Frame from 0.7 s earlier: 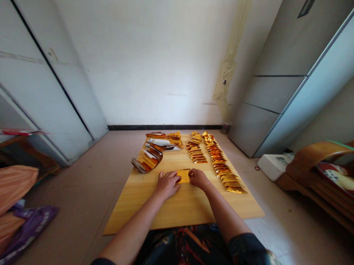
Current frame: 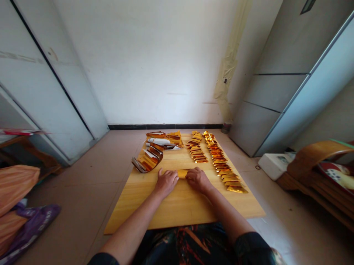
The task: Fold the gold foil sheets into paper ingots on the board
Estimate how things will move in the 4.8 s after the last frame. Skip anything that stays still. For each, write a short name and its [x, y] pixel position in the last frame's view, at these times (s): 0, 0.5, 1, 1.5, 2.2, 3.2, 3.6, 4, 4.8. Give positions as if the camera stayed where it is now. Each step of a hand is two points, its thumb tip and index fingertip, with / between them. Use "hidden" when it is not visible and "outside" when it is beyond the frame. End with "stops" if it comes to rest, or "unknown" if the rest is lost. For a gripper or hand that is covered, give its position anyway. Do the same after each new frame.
left hand: [177, 177]/[179, 177] [174, 174]/[176, 172] [175, 173]/[175, 170] [175, 172]/[177, 170] [176, 173]/[177, 172] [180, 177]/[180, 179] [177, 181]/[180, 183] stops
right hand: [188, 179]/[185, 180] [189, 173]/[187, 174] [189, 174]/[190, 168] [189, 173]/[189, 170] [189, 173]/[189, 170] [190, 174]/[190, 174] [193, 173]/[191, 173] [186, 174]/[183, 175] [180, 177]/[184, 172]

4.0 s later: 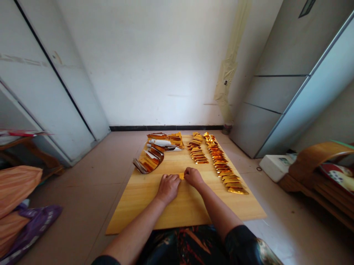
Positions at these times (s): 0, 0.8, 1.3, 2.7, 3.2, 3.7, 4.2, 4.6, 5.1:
left hand: [177, 182]/[180, 183] [175, 182]/[178, 182] [174, 182]/[178, 183] [172, 184]/[179, 173] [173, 184]/[179, 175] [173, 184]/[179, 181] [176, 185]/[181, 179] [176, 184]/[182, 178] [177, 183]/[180, 180]

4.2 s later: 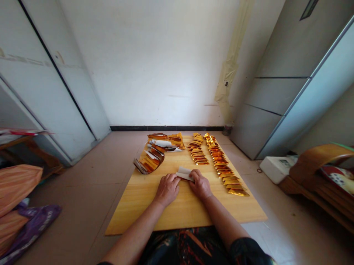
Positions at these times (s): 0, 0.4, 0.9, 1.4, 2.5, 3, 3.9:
left hand: [177, 186]/[182, 180] [176, 185]/[183, 179] [177, 184]/[180, 182] [177, 177]/[178, 179] [175, 175]/[175, 176] [175, 176]/[174, 175] [177, 182]/[181, 181]
right hand: [191, 181]/[189, 177] [193, 180]/[188, 173] [190, 181]/[188, 181] [191, 177]/[191, 179] [192, 177]/[194, 180] [192, 178]/[194, 179] [185, 176]/[188, 174]

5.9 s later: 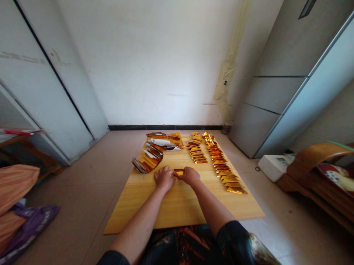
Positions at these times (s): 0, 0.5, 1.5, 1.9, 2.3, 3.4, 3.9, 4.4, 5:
gold foil sheet: [179, 174] [178, 174] [180, 173] [181, 175] [180, 174] [182, 164] [179, 160] [180, 164] [178, 163]
left hand: [174, 177]/[176, 176] [172, 177]/[176, 175] [171, 179]/[176, 180] [174, 179]/[176, 180] [172, 178]/[173, 170] [178, 165]/[179, 162] [178, 165]/[177, 159] [177, 167]/[170, 156] [174, 169]/[171, 158]
right hand: [177, 178]/[183, 174] [183, 179]/[184, 174] [191, 174]/[188, 173] [191, 173]/[189, 172] [189, 176]/[187, 172] [186, 163]/[191, 166] [185, 161]/[186, 163] [185, 165]/[188, 158] [183, 163]/[185, 157]

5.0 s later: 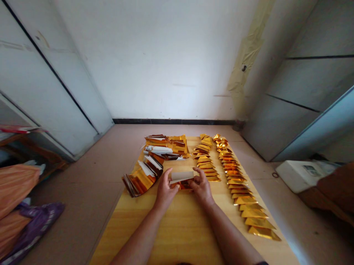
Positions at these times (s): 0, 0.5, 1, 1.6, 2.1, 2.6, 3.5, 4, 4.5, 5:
gold foil sheet: [182, 178] [181, 180] [181, 183] [182, 189] [182, 191] [183, 192] [184, 191] [182, 195] stops
left hand: [177, 185]/[173, 170] [176, 185]/[172, 168] [174, 187]/[176, 169] [173, 196]/[178, 190] [171, 194]/[178, 196] [175, 200]/[181, 197] [179, 206]/[186, 201] [180, 206]/[185, 203] [178, 208]/[184, 207] [178, 203]/[183, 193]
right hand: [188, 180]/[191, 169] [190, 185]/[190, 169] [192, 186]/[188, 188] [193, 194]/[187, 189] [189, 196]/[189, 197] [185, 212]/[186, 197] [192, 187]/[187, 175] [185, 191]/[185, 192] [184, 195]/[183, 193] [186, 196]/[183, 193]

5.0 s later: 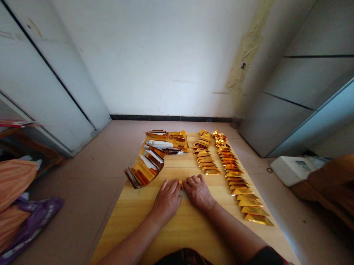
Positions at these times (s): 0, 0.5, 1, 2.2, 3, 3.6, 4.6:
gold foil sheet: [182, 188] [187, 189] [187, 186] [183, 183] [183, 183] [183, 183] [186, 179]
left hand: [179, 194]/[183, 185] [179, 194]/[185, 190] [184, 195]/[186, 185] [184, 191]/[184, 196] [183, 198]/[189, 193] [186, 197]/[188, 195] [181, 189]/[184, 189]
right hand: [186, 188]/[183, 186] [197, 192]/[193, 188] [193, 192]/[191, 189] [191, 185]/[192, 187] [191, 185]/[192, 186] [194, 182]/[192, 184] [187, 191]/[184, 191]

